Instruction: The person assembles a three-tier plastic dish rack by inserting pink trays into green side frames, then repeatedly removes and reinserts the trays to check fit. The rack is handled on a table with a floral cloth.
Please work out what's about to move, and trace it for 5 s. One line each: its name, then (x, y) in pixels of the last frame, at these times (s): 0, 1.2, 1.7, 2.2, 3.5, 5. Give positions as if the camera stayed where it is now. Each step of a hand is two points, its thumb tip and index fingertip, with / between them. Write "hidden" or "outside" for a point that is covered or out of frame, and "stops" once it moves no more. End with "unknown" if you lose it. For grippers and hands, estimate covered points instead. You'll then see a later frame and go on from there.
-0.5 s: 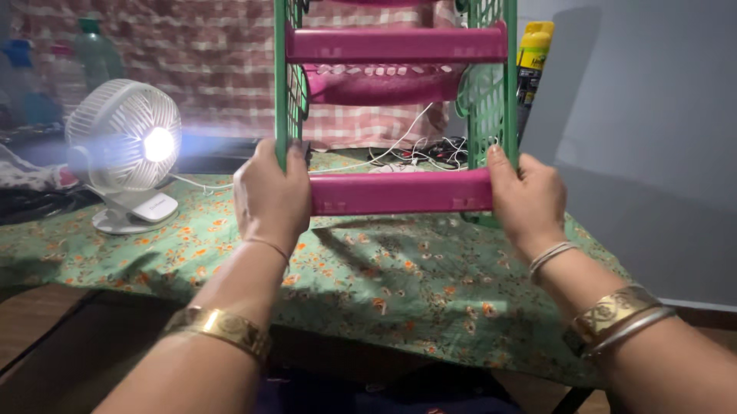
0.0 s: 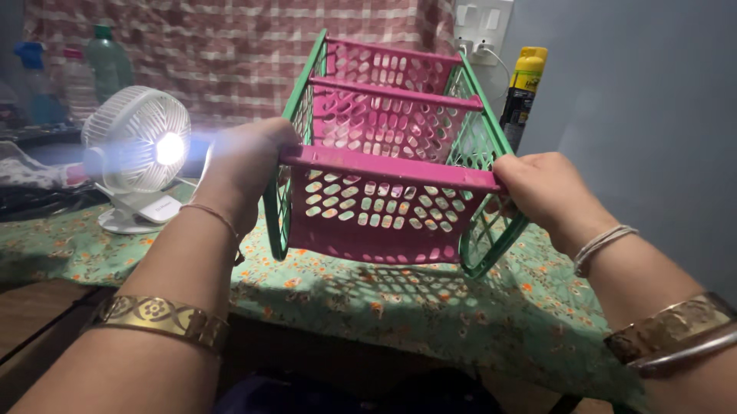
pink and green three-tier plastic rack: (389, 155) (378, 189) (404, 128) (406, 105) (393, 129) (359, 140)
left hand: (289, 135)/(293, 144) (266, 169)/(273, 189) (273, 115)/(283, 137) (286, 79)/(282, 68) (333, 150)/(301, 145) (275, 156)/(264, 147)
right hand: (500, 166)/(491, 193) (480, 265)/(483, 222) (490, 185)/(493, 186) (492, 106)/(496, 121) (448, 201)/(482, 163) (440, 168)/(440, 160)

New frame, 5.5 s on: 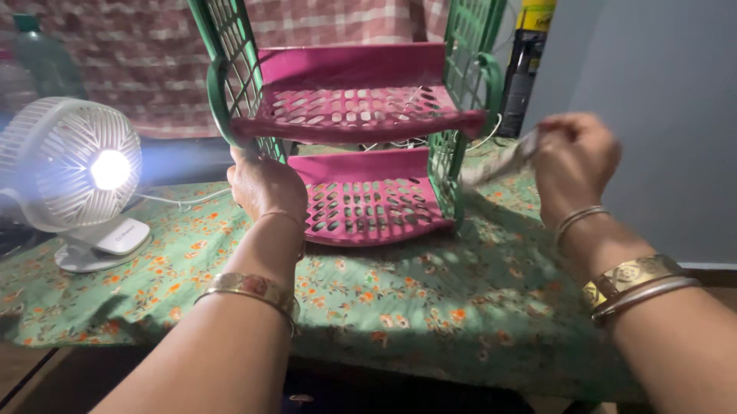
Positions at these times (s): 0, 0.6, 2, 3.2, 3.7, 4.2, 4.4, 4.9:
pink and green three-tier plastic rack: (357, 115) (362, 113) (357, 127) (368, 196) (367, 200) (369, 199) (366, 198) (363, 189)
white and purple cloth rag: (504, 161) (517, 234) stops
left hand: (258, 158)/(249, 142) (275, 164)/(255, 145) (260, 202)/(251, 187) (264, 204)/(255, 179) stops
right hand: (539, 136)/(537, 122) (471, 93)/(478, 85) (454, 198)/(453, 194) (461, 220)/(460, 219) (461, 219)/(466, 226) (465, 219)/(457, 214) (457, 216)/(455, 220) (459, 224)/(455, 219)

